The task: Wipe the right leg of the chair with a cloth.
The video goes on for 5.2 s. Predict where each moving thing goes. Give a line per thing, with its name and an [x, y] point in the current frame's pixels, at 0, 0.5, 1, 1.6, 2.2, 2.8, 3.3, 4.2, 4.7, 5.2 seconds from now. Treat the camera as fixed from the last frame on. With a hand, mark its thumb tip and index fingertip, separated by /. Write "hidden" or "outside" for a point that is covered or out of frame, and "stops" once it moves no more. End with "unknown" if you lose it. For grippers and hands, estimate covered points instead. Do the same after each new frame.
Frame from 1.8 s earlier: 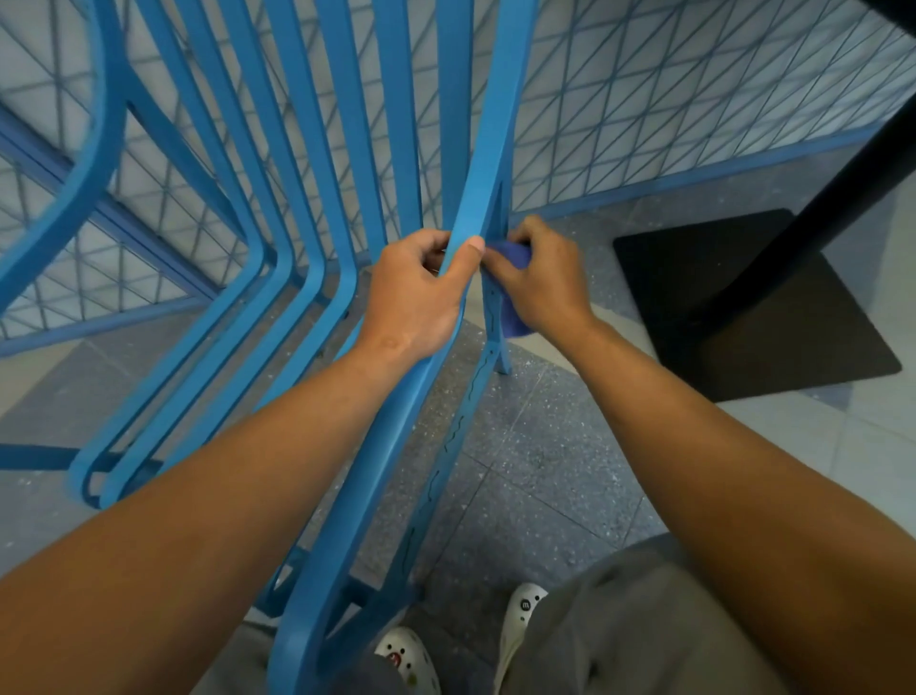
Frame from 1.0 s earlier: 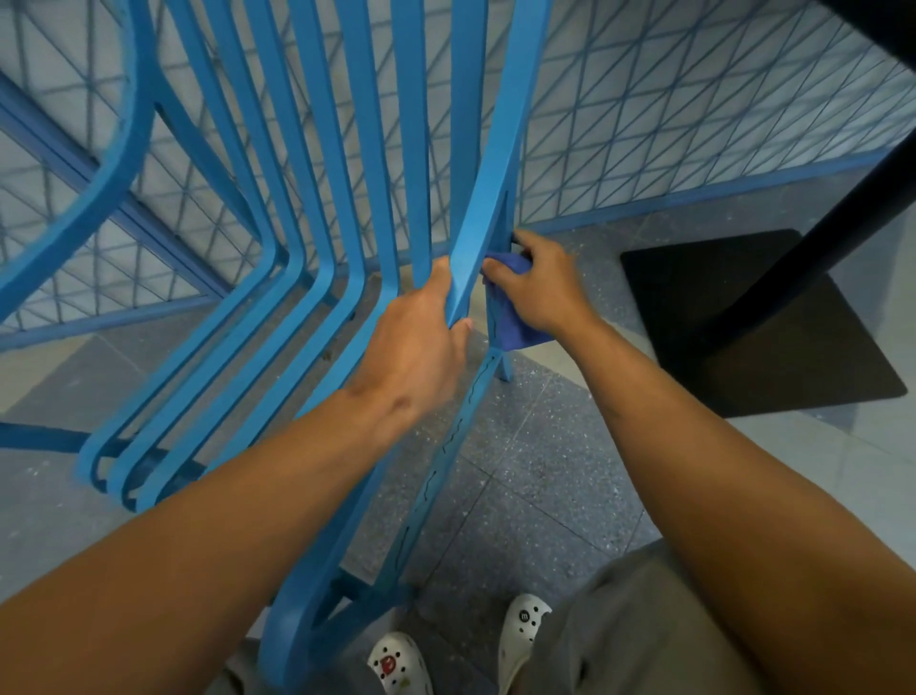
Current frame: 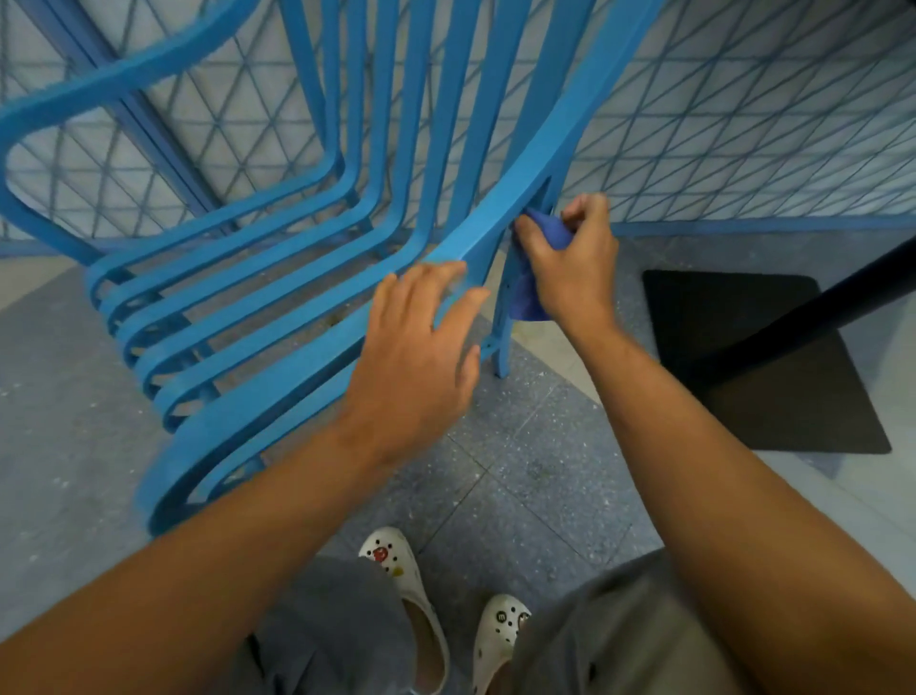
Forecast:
blue slatted armchair: [351, 244] [348, 278] stops
purple-blue cloth: [532, 269] [524, 294] [513, 323] [502, 330] [530, 276] [506, 335] [505, 321] [497, 353] [500, 336] [501, 349]
left hand: [468, 345]/[468, 289] [457, 390]/[462, 350] [465, 380]/[449, 323] [462, 385]/[451, 333] [463, 384]/[451, 331] [450, 379]/[441, 326] [456, 379]/[447, 330] [455, 380]/[449, 335] [459, 380]/[451, 334] [458, 402]/[453, 346]
right hand: [521, 218]/[562, 225] [514, 245]/[543, 263] [503, 280]/[524, 295] [497, 278]/[519, 298] [522, 217]/[549, 238] [494, 289]/[517, 307] [499, 290]/[518, 294] [489, 308]/[509, 326] [494, 289]/[515, 306] [488, 304]/[511, 324]

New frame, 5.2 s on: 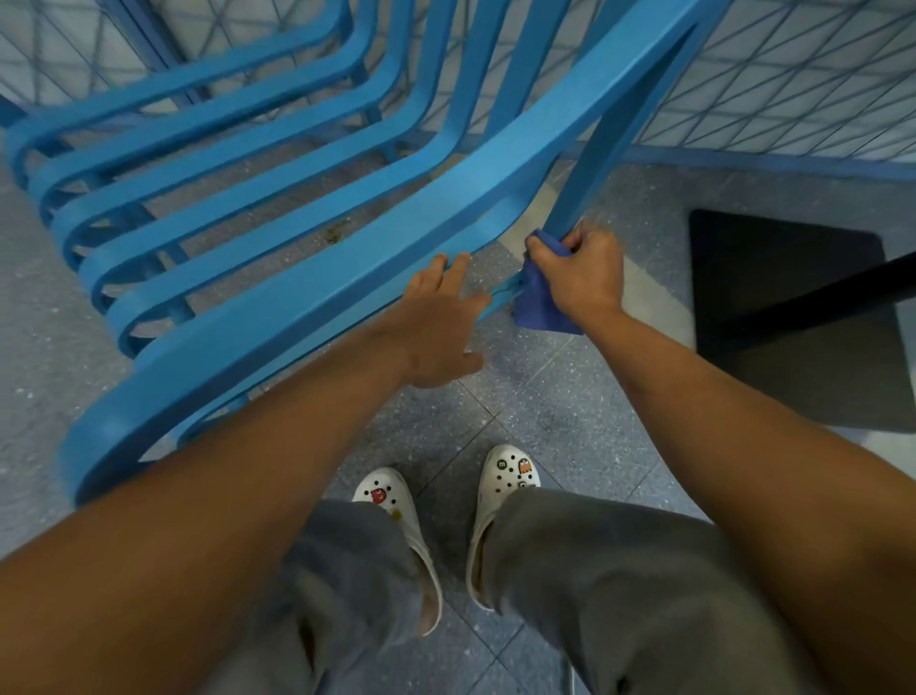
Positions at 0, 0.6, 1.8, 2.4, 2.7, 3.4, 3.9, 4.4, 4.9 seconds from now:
purple-blue cloth: [540, 289] [538, 304] [538, 317] [513, 330] [523, 321] [489, 357] [492, 350] [487, 346] [504, 335]
left hand: [486, 351]/[485, 280] [487, 353]/[485, 281] [474, 366]/[466, 293] [449, 371]/[445, 296] [460, 415]/[470, 338] [387, 386]/[387, 345] [377, 383]/[388, 359] [382, 377]/[390, 358] [387, 375]/[391, 360]
right hand: [533, 230]/[556, 259] [532, 272]/[551, 274] [535, 280]/[545, 289] [506, 299]/[507, 291] [521, 286]/[520, 285] [475, 336]/[466, 319] [481, 319]/[481, 313] [470, 313]/[464, 304] [496, 298]/[487, 291]

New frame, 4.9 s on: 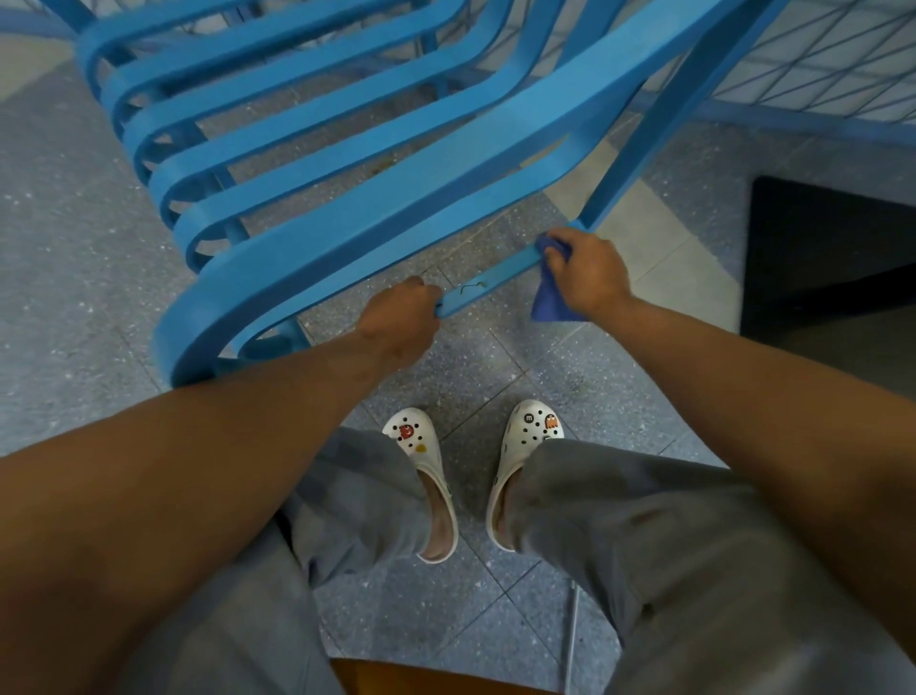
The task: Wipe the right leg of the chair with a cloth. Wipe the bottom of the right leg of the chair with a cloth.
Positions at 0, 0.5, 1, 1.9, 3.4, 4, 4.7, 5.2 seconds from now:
purple-blue cloth: [551, 284] [543, 286] [504, 309] [481, 310] [469, 358] [446, 366] [421, 346] [411, 337]
left hand: [432, 312]/[436, 300] [430, 313]/[436, 300] [499, 322]/[477, 280] [468, 293]/[462, 270] [458, 354]/[454, 340] [414, 368]/[392, 334] [350, 342]/[366, 290] [313, 279]/[300, 183]
right hand: [547, 245]/[538, 238] [540, 249]/[534, 244] [506, 306]/[484, 277] [524, 285]/[498, 268] [490, 295]/[485, 289] [441, 355]/[428, 329] [411, 346]/[411, 327] [411, 344]/[409, 329]

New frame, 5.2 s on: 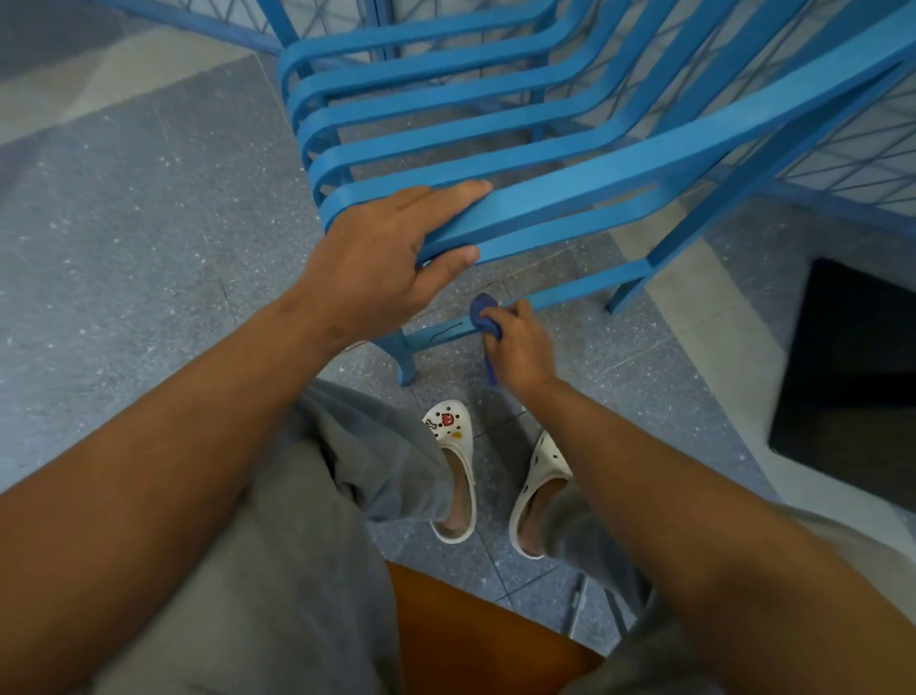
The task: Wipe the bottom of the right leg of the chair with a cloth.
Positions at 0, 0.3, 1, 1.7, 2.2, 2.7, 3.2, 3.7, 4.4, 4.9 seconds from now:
purple-blue cloth: [487, 327] [529, 316] [477, 327] [434, 333] [445, 336] [459, 333] [463, 340] [438, 356] [414, 348] [406, 350]
left hand: [471, 243]/[475, 176] [465, 246]/[468, 183] [464, 244]/[449, 198] [465, 242]/[452, 199] [466, 240]/[454, 198] [465, 237]/[451, 197] [446, 250]/[429, 204] [366, 319]/[358, 280] [364, 320]/[349, 292] [373, 319]/[357, 287]
right hand: [486, 332]/[485, 321] [530, 307]/[530, 306] [479, 328]/[477, 330] [432, 346]/[432, 338] [441, 335]/[442, 335] [453, 333]/[453, 333] [457, 336]/[458, 331] [436, 332]/[433, 309] [392, 320]/[384, 306] [381, 312]/[374, 302]

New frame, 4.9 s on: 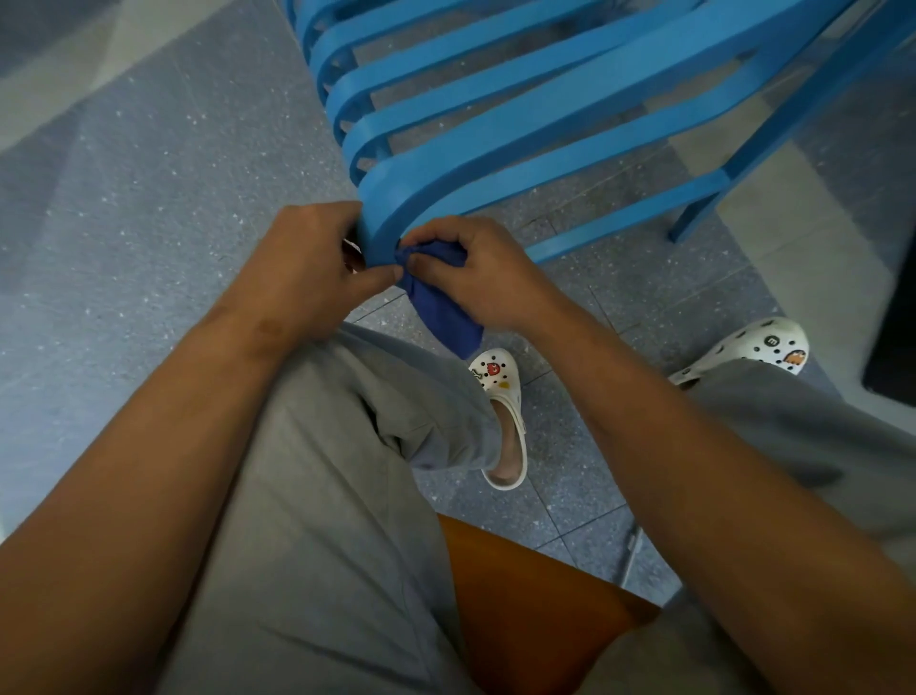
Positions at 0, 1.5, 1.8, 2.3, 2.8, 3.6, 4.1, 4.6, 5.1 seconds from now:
purple-blue cloth: [441, 298] [451, 304] [486, 324] [462, 322] [485, 306] [460, 291] [537, 248] [445, 323] [429, 282]
left hand: [402, 267]/[383, 232] [410, 262]/[390, 233] [410, 264]/[394, 238] [407, 267]/[390, 242] [409, 245]/[380, 210] [423, 242]/[400, 217] [428, 239]/[393, 218] [437, 222]/[398, 197] [411, 165]/[409, 101]
right hand: [411, 258]/[403, 247] [426, 263]/[420, 257] [469, 291]/[465, 284] [443, 285]/[442, 276] [468, 269]/[465, 265] [450, 294]/[448, 286] [540, 248]/[535, 249] [446, 267]/[434, 270] [438, 226]/[421, 226]

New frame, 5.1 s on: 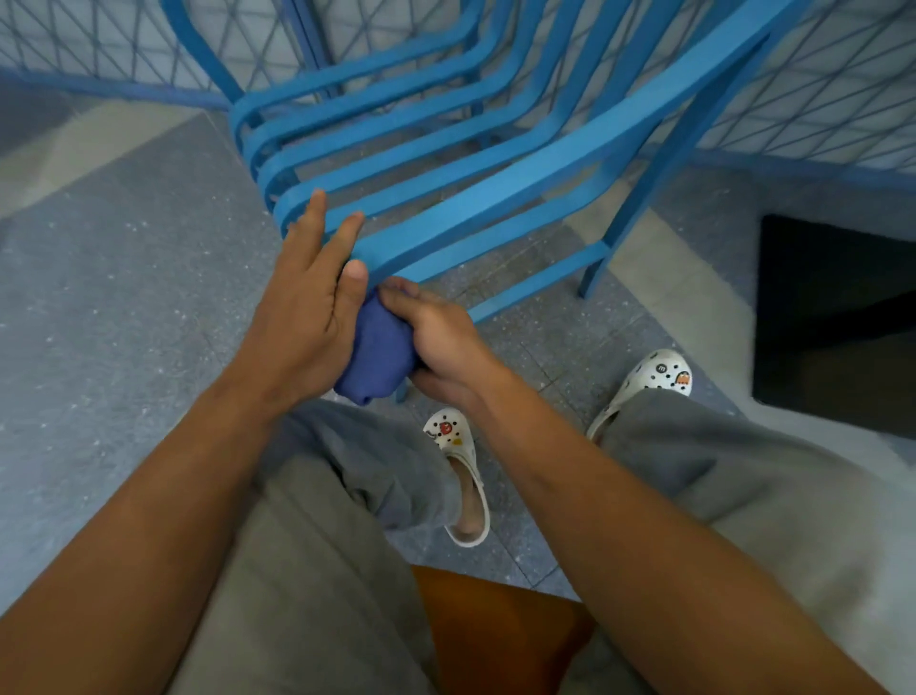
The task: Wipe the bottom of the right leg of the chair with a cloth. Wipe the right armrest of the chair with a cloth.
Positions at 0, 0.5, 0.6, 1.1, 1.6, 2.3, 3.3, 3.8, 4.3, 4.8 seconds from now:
blue slatted armchair: [472, 150] [472, 150] [472, 150] [503, 110] [543, 91] [571, 58] [490, 84] [528, 80] [529, 117] [510, 124]
purple-blue cloth: [376, 348] [443, 324] [472, 314] [575, 219] [705, 221] [729, 181] [742, 174] [721, 189] [728, 196] [763, 183]
left hand: [354, 260]/[348, 213] [361, 263]/[360, 221] [363, 260]/[366, 220] [427, 243]/[417, 203] [604, 147]/[599, 99] [661, 136]/[614, 120] [459, 220]/[434, 191] [681, 68]/[655, 103] [669, 74]/[641, 100] [655, 102]/[619, 122]
right hand: [379, 303]/[365, 304] [452, 265]/[439, 269] [478, 246]/[467, 251] [574, 173]/[572, 154] [727, 174]/[743, 152] [768, 125]/[771, 106] [797, 106]/[791, 83] [759, 125]/[741, 112] [764, 128]/[745, 119] [811, 108]/[804, 88]

